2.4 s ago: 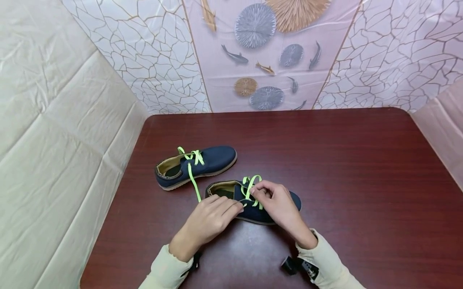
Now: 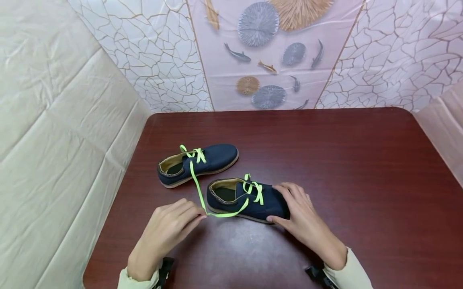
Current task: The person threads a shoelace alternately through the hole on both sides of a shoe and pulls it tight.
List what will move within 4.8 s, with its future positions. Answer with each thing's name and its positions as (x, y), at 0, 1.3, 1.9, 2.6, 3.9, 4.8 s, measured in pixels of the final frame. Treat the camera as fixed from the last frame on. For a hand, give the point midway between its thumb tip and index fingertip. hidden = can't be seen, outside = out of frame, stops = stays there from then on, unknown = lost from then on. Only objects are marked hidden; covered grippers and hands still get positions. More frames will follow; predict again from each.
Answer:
navy shoe with green lace: (252, 201) (253, 203) (253, 203) (253, 203) (250, 193) (251, 187)
navy shoe with green lace: (199, 164) (198, 164) (199, 164) (206, 162) (252, 160) (247, 158)
left hand: (211, 215) (179, 168) (190, 167) (193, 163) (239, 158) (236, 156)
right hand: (274, 201) (281, 201) (281, 202) (282, 202) (287, 191) (286, 187)

